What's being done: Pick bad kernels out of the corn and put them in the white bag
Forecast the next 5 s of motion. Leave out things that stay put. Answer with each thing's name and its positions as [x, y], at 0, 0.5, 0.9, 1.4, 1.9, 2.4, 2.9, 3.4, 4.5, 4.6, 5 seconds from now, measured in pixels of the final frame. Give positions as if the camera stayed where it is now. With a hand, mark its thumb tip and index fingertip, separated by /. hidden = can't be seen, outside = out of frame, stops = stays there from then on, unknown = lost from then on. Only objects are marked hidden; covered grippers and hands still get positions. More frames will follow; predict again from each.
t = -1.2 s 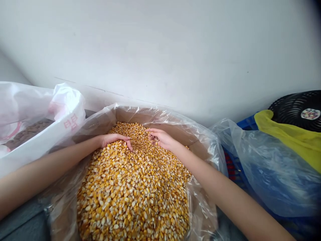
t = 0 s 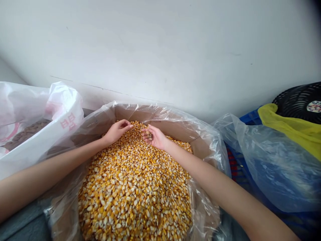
handful of brown kernels: [149, 136] [152, 137] [142, 139] [128, 141] [135, 137] [143, 133] [150, 128] hidden hidden hidden hidden
left hand: [134, 126]/[132, 128] [124, 118]/[126, 115] [128, 127]/[131, 123] [128, 125]/[131, 125] [129, 125]/[132, 126] [129, 125]/[131, 126] [129, 125]/[132, 127] [131, 130]/[133, 126] [135, 148]/[139, 155] unknown
right hand: [149, 126]/[144, 130] [146, 128]/[148, 135] [157, 134]/[153, 128] [124, 143]/[123, 142] [120, 149]/[119, 149] [121, 138]/[123, 141] [148, 121]/[147, 125] [151, 129]/[149, 126] unknown

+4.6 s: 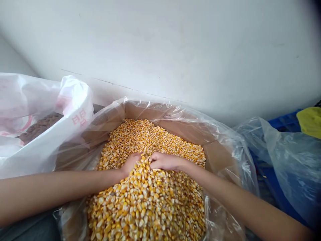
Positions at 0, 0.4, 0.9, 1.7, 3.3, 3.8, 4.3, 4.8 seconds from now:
right hand: [151, 169]/[153, 171] [162, 161]/[163, 163] [152, 150]/[147, 150] [154, 134]/[156, 138] [157, 134]/[156, 135] [154, 136]/[153, 137] [158, 131]/[156, 132] [153, 136]/[151, 138]

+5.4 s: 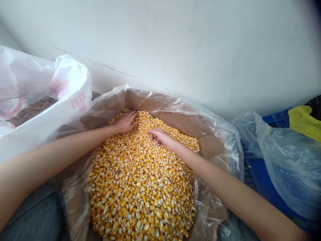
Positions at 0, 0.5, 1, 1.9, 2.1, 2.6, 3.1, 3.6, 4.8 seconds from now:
handful of brown kernels: [154, 138] [154, 138] [161, 128] [154, 137] [154, 137] [153, 137] [157, 133] [158, 133] [150, 123]
left hand: [136, 122]/[137, 113] [142, 127]/[140, 123] [150, 134]/[153, 136] [155, 128]/[159, 127] [142, 121]/[143, 113] [146, 128]/[142, 123] [151, 133]/[150, 134] [163, 148]/[161, 143] [161, 148]/[160, 144]
right hand: [150, 132]/[146, 134] [149, 132]/[146, 134] [155, 120]/[151, 122] [150, 129]/[149, 133] [149, 130]/[147, 131] [149, 130]/[146, 132] [152, 124]/[150, 126] [151, 125]/[148, 127] [142, 117]/[142, 120]

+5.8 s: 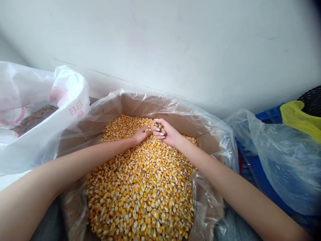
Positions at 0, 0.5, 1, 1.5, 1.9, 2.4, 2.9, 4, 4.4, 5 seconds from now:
left hand: [154, 131]/[155, 131] [170, 146]/[169, 144] [134, 126]/[137, 123] [140, 132]/[143, 131] [153, 141]/[155, 140] [165, 153]/[166, 147] [163, 146]/[164, 150] [141, 131]/[144, 132] [154, 141]/[158, 139] [167, 146]/[169, 145]
right hand: [155, 121]/[158, 125] [160, 117]/[162, 121] [160, 120]/[162, 124] [157, 122]/[160, 127] [158, 122]/[160, 126] [160, 123]/[159, 126] [162, 121]/[161, 124] [157, 124]/[157, 127] [156, 124]/[155, 127] [155, 119]/[154, 121]

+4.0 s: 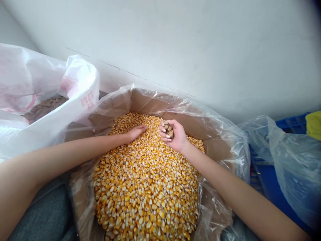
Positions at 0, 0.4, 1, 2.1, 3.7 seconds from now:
left hand: [148, 129]/[150, 129] [162, 139]/[164, 138] [175, 146]/[176, 145] unknown
right hand: [167, 123]/[167, 126] [166, 122]/[165, 125] [166, 117]/[165, 120] [163, 122]/[162, 124] [161, 123]/[160, 125]

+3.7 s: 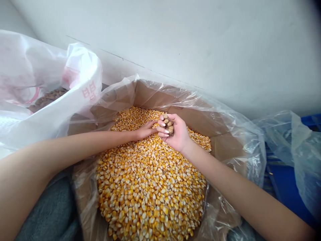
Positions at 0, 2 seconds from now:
right hand: [167, 117]/[165, 119] [129, 98]/[127, 96]

